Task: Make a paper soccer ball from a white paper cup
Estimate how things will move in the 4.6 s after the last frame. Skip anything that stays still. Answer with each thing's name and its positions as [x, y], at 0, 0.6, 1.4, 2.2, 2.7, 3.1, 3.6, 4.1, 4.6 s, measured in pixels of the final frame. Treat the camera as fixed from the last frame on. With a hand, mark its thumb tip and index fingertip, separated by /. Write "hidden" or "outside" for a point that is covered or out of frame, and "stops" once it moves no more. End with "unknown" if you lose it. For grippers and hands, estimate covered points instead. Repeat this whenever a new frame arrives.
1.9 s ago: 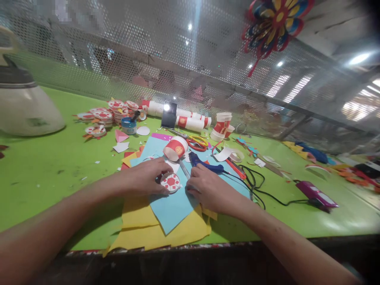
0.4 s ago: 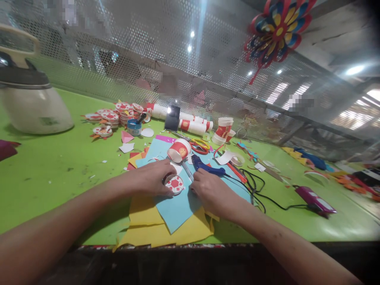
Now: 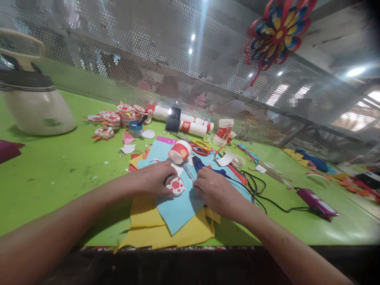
tiny red paper patch: hidden [192, 176] [183, 163] [183, 164] [184, 168] [184, 174] [184, 179] stops
left hand: [174, 195]/[171, 185] [181, 185]/[181, 169] [187, 164]/[181, 175] [189, 166]/[184, 175] [186, 171]/[180, 178] [188, 179]/[183, 185] [186, 186]/[182, 190] [183, 187]/[179, 191] [170, 197]/[180, 175]
right hand: [198, 186]/[196, 195] [193, 172]/[191, 178] [189, 172]/[178, 162] [190, 169]/[180, 165] [186, 166]/[185, 174] [185, 171]/[186, 180] [184, 177]/[185, 184] [185, 178]/[186, 185] [185, 178]/[185, 182]

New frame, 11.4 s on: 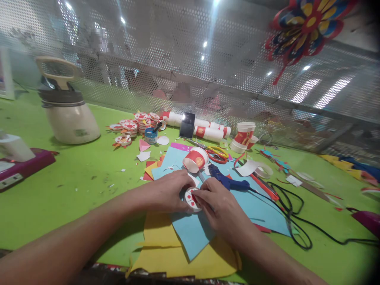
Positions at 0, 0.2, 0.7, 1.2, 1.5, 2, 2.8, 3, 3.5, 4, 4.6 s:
right hand: [199, 197]/[191, 202] [198, 197]/[191, 204] [200, 195]/[191, 199] [198, 199]/[191, 203] [201, 196]/[192, 200] [202, 191]/[196, 200] [200, 190]/[199, 191] [200, 192]/[197, 198] [201, 197]/[198, 203] [199, 196]/[197, 206] [199, 197]/[193, 203]

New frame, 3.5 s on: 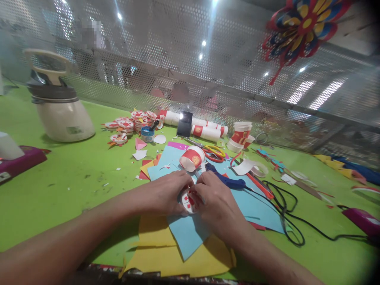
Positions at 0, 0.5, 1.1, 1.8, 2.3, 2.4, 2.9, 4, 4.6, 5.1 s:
round white paper soccer ball with red patches: [190, 200] [190, 202] [189, 202] [190, 202] [191, 200] [192, 199] [192, 203] [191, 209] [190, 212] [190, 212]
left hand: [189, 214]/[189, 195] [187, 214]/[189, 196] [188, 214]/[189, 196] [187, 215]/[189, 197] [187, 214]/[191, 193] [187, 214]/[191, 193] [186, 216]/[193, 195] [189, 216]/[186, 199] [188, 217]/[185, 215] [191, 218]/[195, 219]
right hand: [197, 195]/[194, 202] [196, 195]/[194, 205] [195, 195]/[190, 202] [195, 196]/[190, 203] [205, 184]/[201, 185] [204, 186]/[202, 188] [197, 192]/[200, 196] [200, 200]/[203, 209] [199, 202]/[203, 211] [206, 203]/[204, 214]

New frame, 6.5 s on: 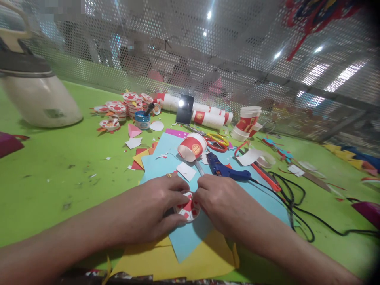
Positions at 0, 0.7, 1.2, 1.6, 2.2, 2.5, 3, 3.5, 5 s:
round white paper soccer ball with red patches: [188, 207] [188, 206] [187, 207] [187, 205] [187, 204] [186, 205] [187, 206] [186, 198] hidden
left hand: [187, 214]/[189, 218] [187, 213]/[190, 216] [187, 213]/[191, 211] [182, 215]/[187, 197] [186, 218]/[192, 191] [188, 220]/[193, 195] [186, 228]/[196, 183] [192, 215]/[190, 192] unknown
right hand: [203, 200]/[205, 214] [206, 201]/[205, 214] [200, 197]/[207, 211] [192, 192]/[201, 201] [196, 190]/[201, 198] [193, 194]/[198, 201] [224, 193]/[228, 207] [235, 202]/[232, 217] [231, 200]/[223, 202]

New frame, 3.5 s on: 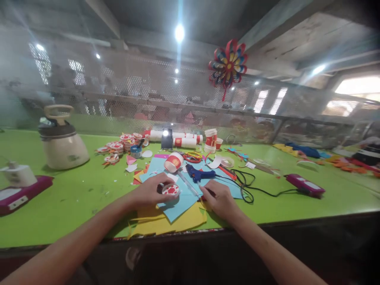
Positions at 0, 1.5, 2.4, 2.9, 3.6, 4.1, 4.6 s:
round white paper soccer ball with red patches: [171, 191] hidden [159, 161] [146, 152] [146, 153] [158, 158] [160, 160]
right hand: [201, 187]/[203, 198] [201, 189]/[199, 193] [248, 169]/[249, 163] [216, 177]/[216, 170] [205, 182]/[206, 178] [187, 154]/[188, 150] [186, 157]/[186, 154]

